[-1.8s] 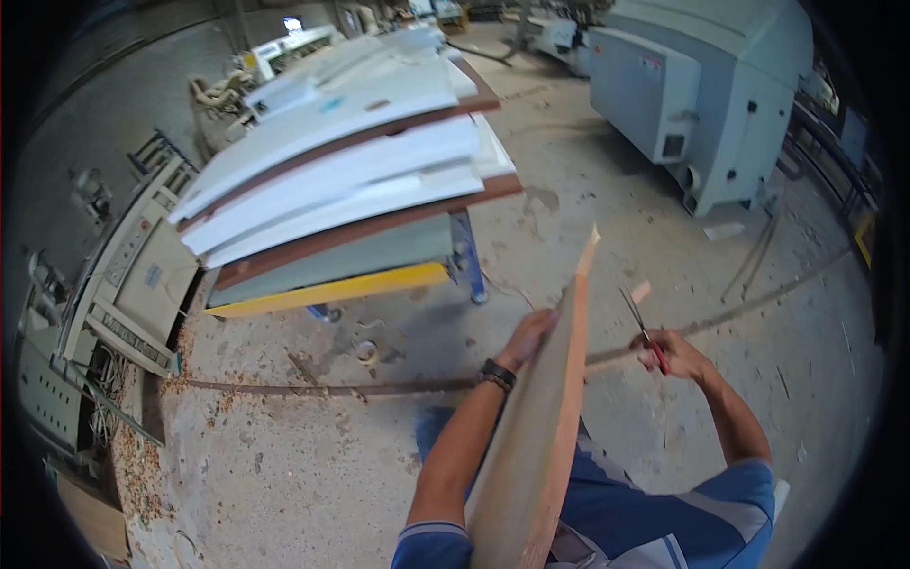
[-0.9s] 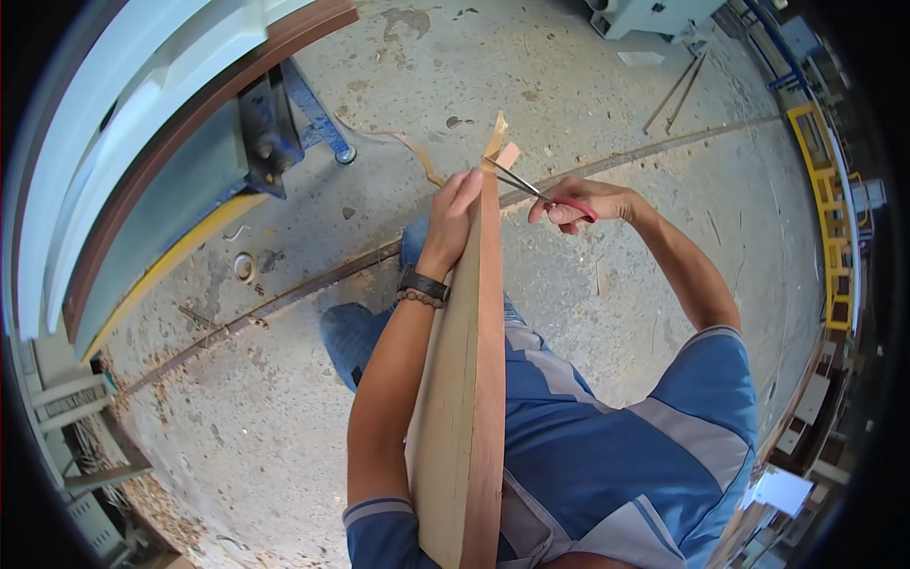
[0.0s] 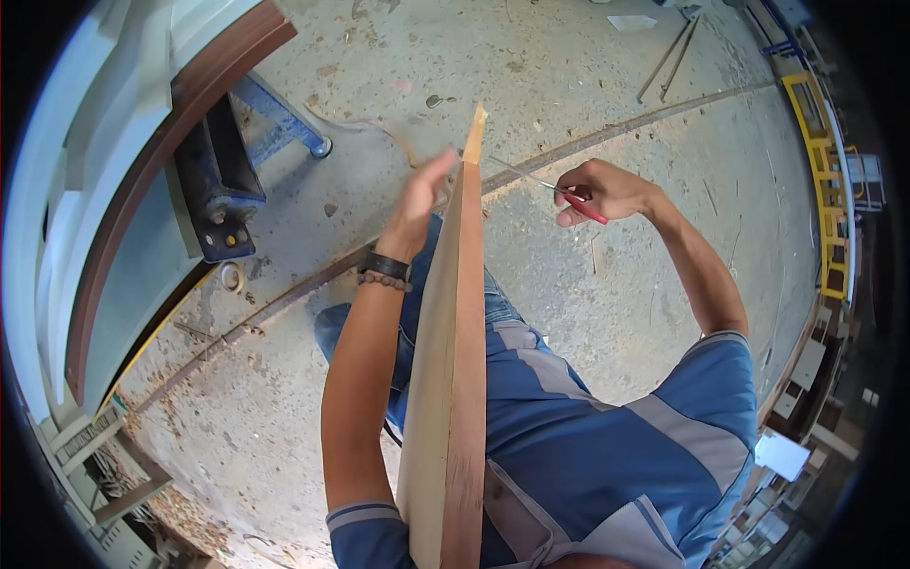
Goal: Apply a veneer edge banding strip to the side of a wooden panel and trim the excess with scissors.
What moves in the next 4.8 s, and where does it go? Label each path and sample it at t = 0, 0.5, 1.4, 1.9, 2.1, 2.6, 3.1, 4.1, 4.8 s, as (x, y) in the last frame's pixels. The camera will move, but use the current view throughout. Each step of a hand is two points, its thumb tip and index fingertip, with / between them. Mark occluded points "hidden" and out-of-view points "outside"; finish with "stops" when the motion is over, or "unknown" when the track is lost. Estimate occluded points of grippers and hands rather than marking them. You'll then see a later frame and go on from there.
wooden panel with veneer edge: (449, 377) (455, 377) (454, 372) (435, 370) (477, 343) (489, 304) (513, 418) (559, 427) outside
red-handled scissors: (560, 192) (529, 177) (529, 180) (529, 159) (547, 142) hidden (433, 272) hidden hidden
left hand: (443, 145)/(453, 156) (471, 174)/(479, 175) (472, 177)/(481, 179) (464, 176)/(472, 165) (493, 175)/(492, 175) (467, 148)/(464, 139) (385, 238)/(391, 220) (416, 482)/(454, 404) outside
right hand: (560, 223)/(569, 204) (535, 207)/(533, 198) (533, 209)/(530, 193) (528, 181)/(522, 187) (537, 154)/(549, 135) unknown

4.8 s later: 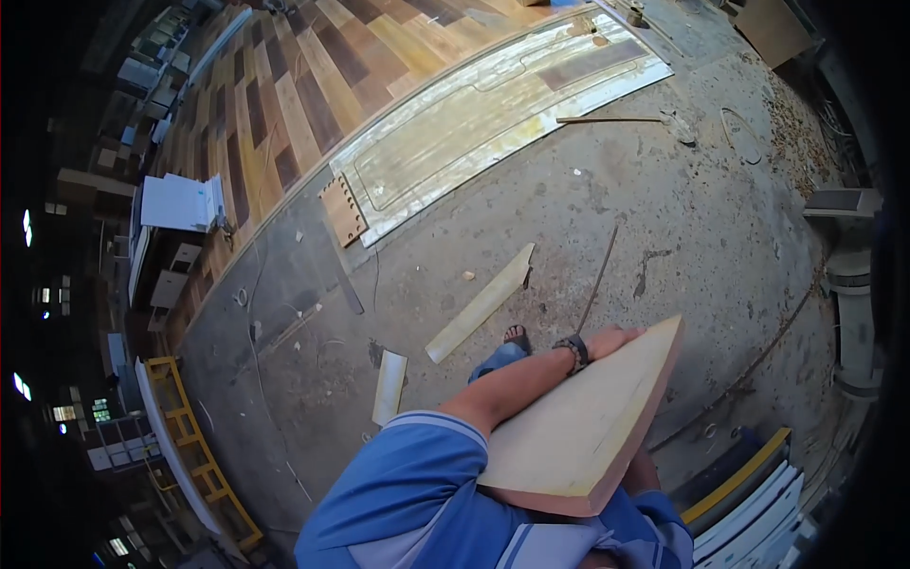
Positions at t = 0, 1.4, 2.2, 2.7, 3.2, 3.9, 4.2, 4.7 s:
wooden panel with veneer edge: (590, 424) (440, 83) (408, 26) outside outside outside outside outside
red-handled scissors: hidden (500, 45) outside outside outside hidden hidden hidden
left hand: (642, 332)/(634, 349) (465, 24)/(480, 35) (429, 6)/(434, 12) outside outside outside outside outside
right hand: (619, 474)/(623, 472) (495, 45)/(494, 52) outside outside outside outside outside outside

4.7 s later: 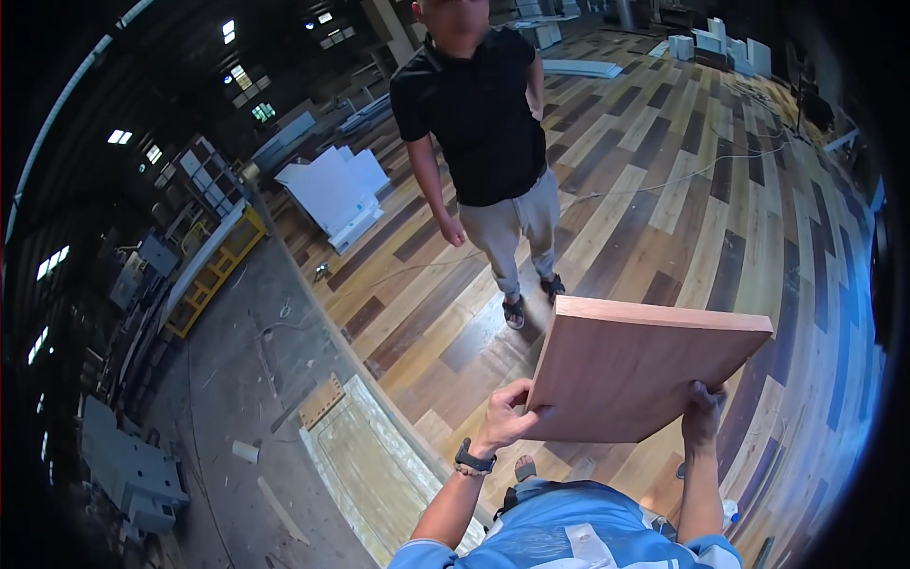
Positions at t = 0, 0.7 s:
wooden panel with veneer edge: (637, 370) (571, 356)
left hand: (545, 409)/(548, 392) (500, 380)/(500, 362)
right hand: (694, 387)/(698, 362) (614, 368)/(620, 349)

